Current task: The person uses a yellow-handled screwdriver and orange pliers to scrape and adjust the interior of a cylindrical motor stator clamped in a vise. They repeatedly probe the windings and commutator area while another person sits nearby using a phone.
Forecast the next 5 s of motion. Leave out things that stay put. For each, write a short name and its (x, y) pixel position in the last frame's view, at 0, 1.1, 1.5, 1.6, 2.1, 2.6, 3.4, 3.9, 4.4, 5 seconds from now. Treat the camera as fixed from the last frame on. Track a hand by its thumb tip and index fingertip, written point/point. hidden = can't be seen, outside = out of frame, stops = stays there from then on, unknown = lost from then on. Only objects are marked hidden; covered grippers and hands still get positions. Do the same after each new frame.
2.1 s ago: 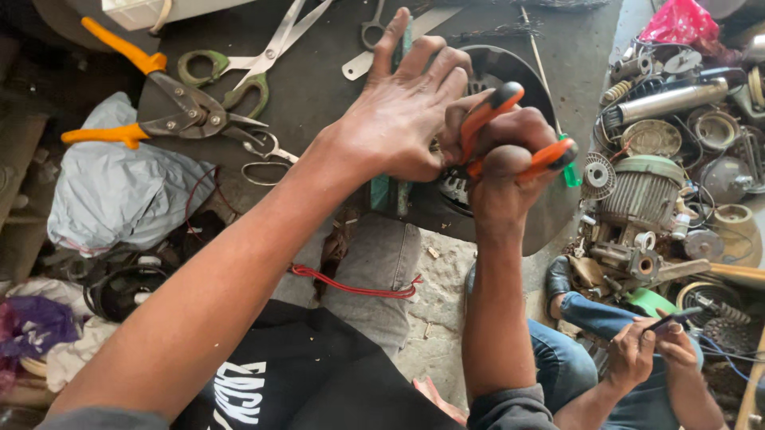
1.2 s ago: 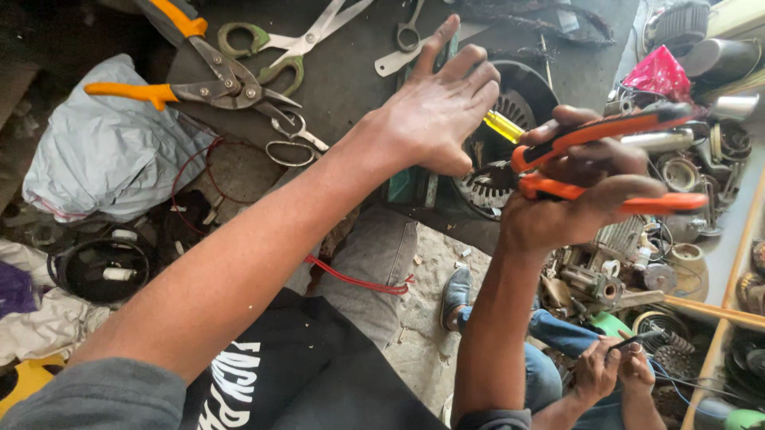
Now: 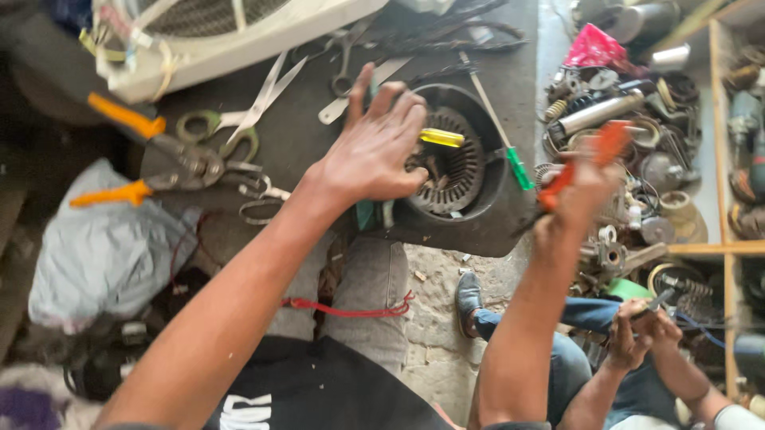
yellow-handled screwdriver: (435, 136) (486, 195) (467, 183) (455, 184) (437, 180) (463, 172) (425, 178) (474, 176) (435, 173) (432, 173)
left hand: (418, 172)/(416, 111) (418, 188)/(416, 163) (408, 174)/(415, 162) stops
right hand: (590, 141)/(591, 149) (485, 197)/(513, 177) (463, 192)/(486, 162) (455, 192)/(471, 163) (442, 184)/(445, 163) (465, 173)/(474, 145) (440, 187)/(436, 169) (472, 176)/(489, 163) (449, 179)/(445, 163) (437, 178)/(437, 155)

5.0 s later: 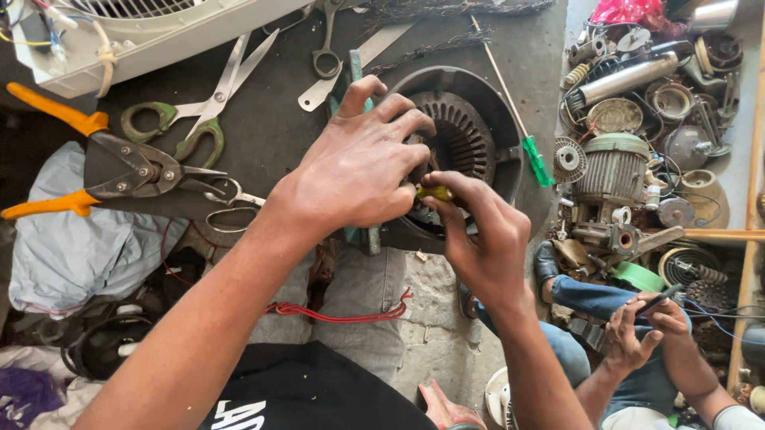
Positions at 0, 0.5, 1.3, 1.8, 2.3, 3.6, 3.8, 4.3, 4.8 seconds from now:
yellow-handled screwdriver: (430, 192) (436, 179) (433, 206) (430, 192) (479, 213) (507, 290) (498, 332) (507, 344) (480, 360)
motor stator housing with green base: (440, 150) (442, 147) (438, 154) (438, 151) (445, 148) (455, 166) (459, 163) (448, 161) (448, 163)
left hand: (403, 184)/(413, 163) (402, 182)/(416, 152) (405, 190)/(421, 149) (401, 194)/(438, 129) (401, 193)/(423, 167) (414, 201)/(420, 197) (424, 197)/(422, 187) (433, 174)/(412, 163) (427, 169)/(415, 154)
right hand: (437, 196)/(437, 171) (444, 179)/(443, 146) (438, 209)/(433, 188) (439, 199)/(426, 169) (484, 211)/(512, 188) (500, 291)/(530, 295) (490, 332)/(521, 333) (496, 346)/(530, 345) (472, 361)/(500, 353)

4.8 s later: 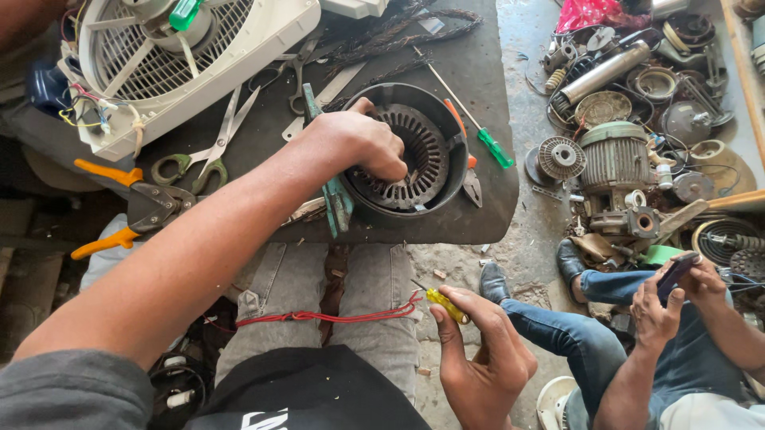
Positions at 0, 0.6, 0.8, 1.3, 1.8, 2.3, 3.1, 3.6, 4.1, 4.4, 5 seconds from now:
yellow-handled screwdriver: (441, 302) (430, 302) (425, 301) (421, 302) (415, 301) (418, 282) (469, 228) (474, 199) (475, 168) (476, 127) (461, 287)
motor stator housing with green base: (397, 150) (397, 150) (397, 150) (397, 150) (397, 150) (397, 150) (397, 150) (397, 150) (406, 157) (395, 133) (403, 148)
knotted red wire: (304, 315) (304, 315) (304, 315) (304, 315) (304, 315) (304, 315) (304, 315) (304, 315) (304, 315) (304, 315) (248, 342)
left hand: (389, 167)/(384, 163) (387, 181)/(393, 167) (381, 174)/(385, 172) (389, 178)/(387, 171) (389, 183)/(392, 172) (407, 158)/(406, 161) (391, 111)/(401, 84) (370, 172)/(376, 151) (364, 184)/(380, 154) (371, 173)/(372, 137) (329, 335)/(325, 309)
right hand: (437, 307)/(455, 291) (426, 308)/(442, 289) (421, 307)/(437, 289) (418, 308)/(432, 289) (412, 307)/(425, 288) (417, 289)/(431, 269) (476, 229)/(501, 219) (481, 198)/(498, 200) (501, 165)/(502, 163) (503, 115)/(503, 109) (449, 283)/(455, 277)

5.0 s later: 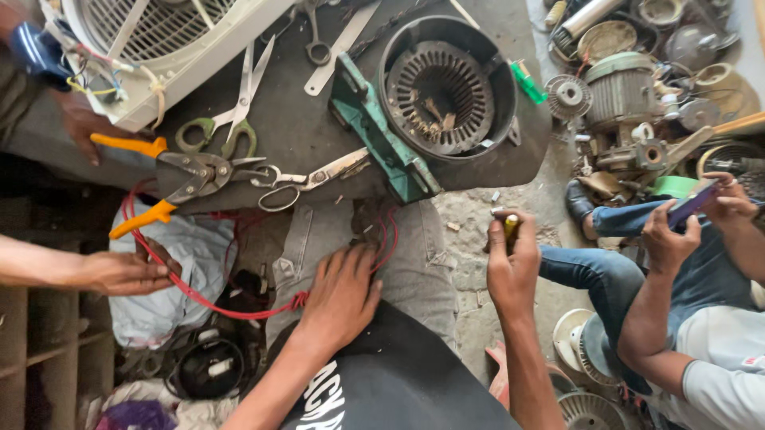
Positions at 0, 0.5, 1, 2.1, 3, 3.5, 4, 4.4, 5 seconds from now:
yellow-handled screwdriver: (510, 227) (434, 248) (463, 247) (485, 242) (473, 238) (460, 193) (457, 193) (456, 189) (451, 181)
knotted red wire: (300, 300) (304, 285) (337, 278) (354, 252) (386, 267) (383, 231) (388, 226) (389, 226) (386, 220)
left hand: (379, 286)/(372, 262) (388, 272)/(379, 271) (416, 292)/(410, 286) (413, 281)/(410, 271) (398, 286)/(399, 272) (324, 282)/(323, 267) (324, 291)/(323, 280) stops
right hand: (498, 224)/(502, 218) (418, 235)/(412, 236) (450, 237)/(449, 233) (475, 225)/(476, 228) (466, 226)/(470, 228) (459, 187)/(461, 183) (455, 183)/(458, 178) (456, 182)/(458, 176) (449, 175)/(449, 172)

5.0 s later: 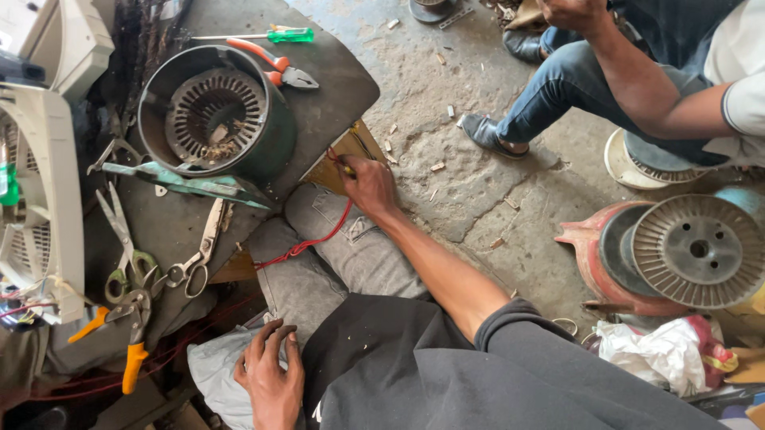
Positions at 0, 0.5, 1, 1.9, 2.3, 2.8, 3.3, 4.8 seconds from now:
yellow-handled screwdriver: (347, 170) (344, 169) (347, 169) (344, 162) hidden hidden hidden (369, 154)
knotted red wire: (295, 250) (295, 250) (295, 249) (303, 242) (320, 244) stops
wooden drawer: (347, 158) (345, 158) (345, 158) (356, 149) (354, 156) hidden hidden (370, 144)
left hand: (292, 338)/(292, 328) (292, 339)/(292, 328) (289, 340)/(289, 330) (295, 334)/(294, 324) (295, 329)/(293, 319) (303, 323)/(299, 311) (303, 324)/(303, 313) (310, 338)/(309, 327)
right hand: (338, 167)/(340, 163) (336, 167)/(337, 162) (337, 165)/(339, 160) (354, 168)/(346, 158) (358, 164)/(362, 156) (362, 174)/(366, 166) (377, 177)/(383, 175) (364, 157)/(370, 156)

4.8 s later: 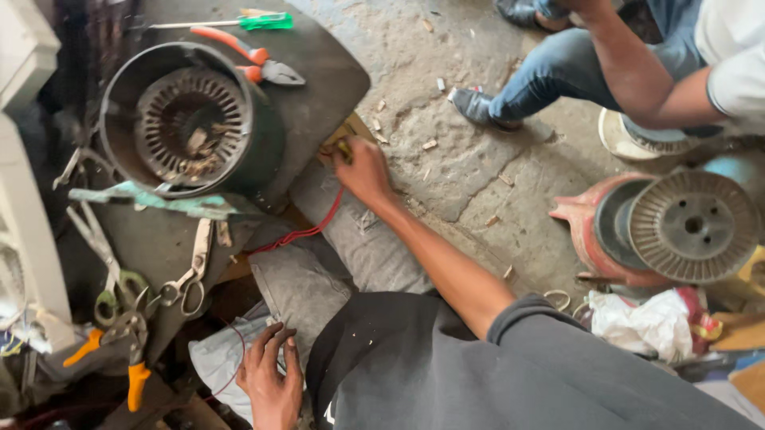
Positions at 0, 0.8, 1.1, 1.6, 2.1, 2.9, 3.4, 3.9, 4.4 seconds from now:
yellow-handled screwdriver: (342, 147) (387, 171) (355, 184) (369, 181) (365, 181) (272, 168) (263, 176) (242, 202) (253, 170)
motor stator housing with green base: (189, 125) (189, 125) (189, 125) (189, 125) (189, 125) (197, 139) (242, 120) (232, 116) (235, 121)
left hand: (289, 347)/(287, 335) (267, 359)/(267, 348) (264, 365)/(262, 354) (288, 339)/(285, 329) (297, 327)/(296, 316) (197, 212)/(185, 190) (222, 179)/(231, 158) (214, 179)/(221, 156) (220, 171)/(226, 165)
right hand: (337, 150)/(343, 150) (384, 141)/(377, 153) (346, 160)/(348, 171) (359, 162)/(361, 168) (351, 167)/(357, 168) (269, 180)/(266, 152) (253, 184)/(246, 165) (228, 195)/(216, 181) (248, 174)/(242, 153)

